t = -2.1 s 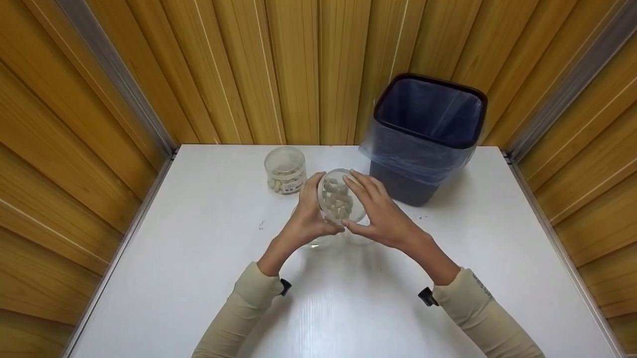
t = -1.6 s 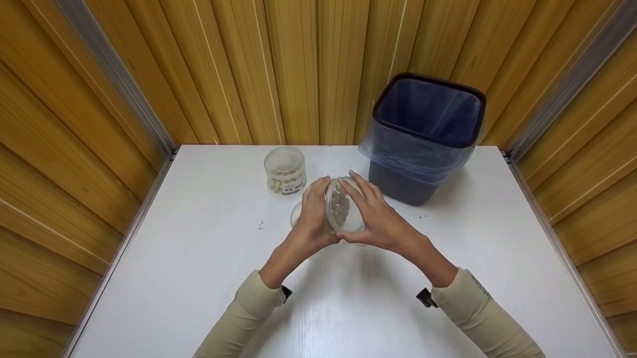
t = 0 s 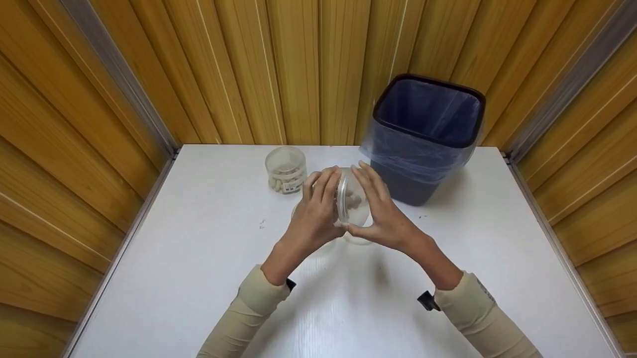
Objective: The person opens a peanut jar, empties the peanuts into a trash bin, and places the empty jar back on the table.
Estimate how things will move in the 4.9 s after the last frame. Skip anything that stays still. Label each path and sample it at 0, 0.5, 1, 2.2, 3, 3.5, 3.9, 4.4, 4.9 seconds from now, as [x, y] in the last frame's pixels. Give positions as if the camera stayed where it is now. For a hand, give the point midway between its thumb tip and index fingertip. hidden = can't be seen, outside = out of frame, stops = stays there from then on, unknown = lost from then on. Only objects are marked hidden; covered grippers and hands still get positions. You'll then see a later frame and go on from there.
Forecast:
clear plastic peanut jar: [334, 200] [336, 197] [338, 204] [333, 207] [332, 209] [337, 210] [340, 214] [343, 218] [346, 225]
round translucent jar lid: [354, 199] [356, 198] [358, 204] [349, 206] [372, 209] [403, 205] [424, 210] [446, 219] [450, 223]
left hand: [350, 203] [349, 196] [358, 210] [345, 209] [335, 213] [339, 216] [342, 219] [344, 224] [349, 230]
right hand: [352, 202] [351, 198] [354, 213] [345, 214] [369, 209] [402, 208] [423, 212] [445, 220] [462, 223]

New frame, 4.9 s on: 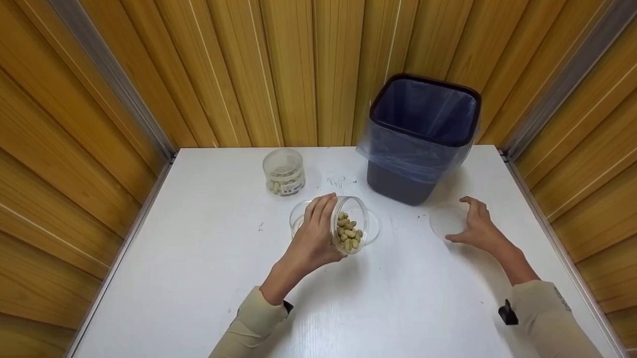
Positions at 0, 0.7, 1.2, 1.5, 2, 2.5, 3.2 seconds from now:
clear plastic peanut jar: [344, 226] [343, 228] [339, 227] [332, 225] [325, 223] stops
left hand: [348, 231] [345, 235] [342, 233] [335, 230] [327, 228] stops
right hand: [461, 222] [458, 229] [465, 204] [471, 178] [473, 151] [472, 144] [473, 141]

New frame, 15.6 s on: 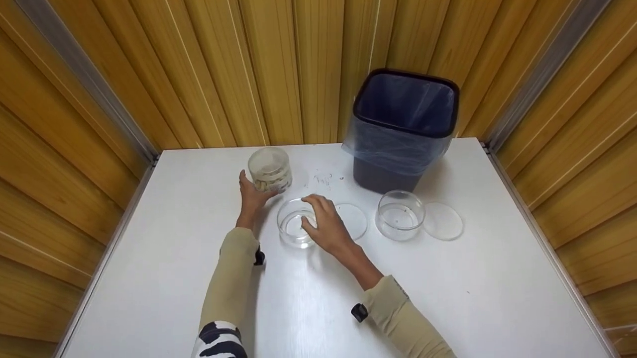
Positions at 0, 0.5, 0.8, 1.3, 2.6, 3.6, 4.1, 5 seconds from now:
clear peanut jar with label: [271, 176] [272, 173] [271, 174] [266, 176] [296, 204] [300, 208] [303, 213] [299, 206]
round translucent jar lid: [269, 161] [269, 162] [270, 162] [267, 164] [311, 197] [323, 211] [321, 214] [324, 207]
left hand: [265, 184] [276, 179] [272, 179] [267, 179] [301, 209] [309, 209] [314, 217] [306, 206]
right hand: [308, 212] [305, 208] [310, 206] [312, 204] [317, 198] [317, 216] [317, 235] [315, 207]

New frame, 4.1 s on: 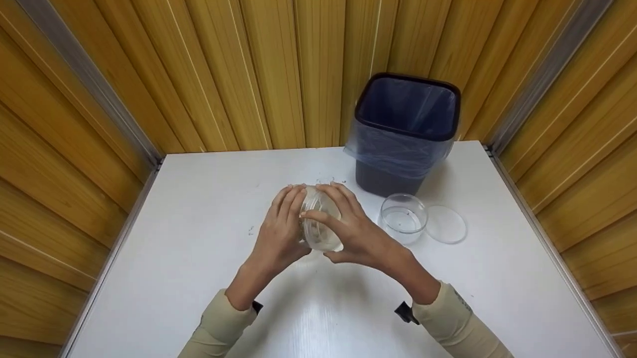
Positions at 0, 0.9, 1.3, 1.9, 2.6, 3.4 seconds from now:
clear peanut jar with label: [305, 217] [301, 209] [301, 214] [295, 216] [288, 222] [290, 228]
round translucent jar lid: [322, 218] [326, 211] [326, 218] [339, 216] [343, 196] [337, 191]
left hand: [316, 221] [308, 209] [310, 216] [296, 222] [284, 228] [288, 236]
right hand: [319, 239] [317, 211] [319, 227] [331, 221] [341, 194] [339, 187]

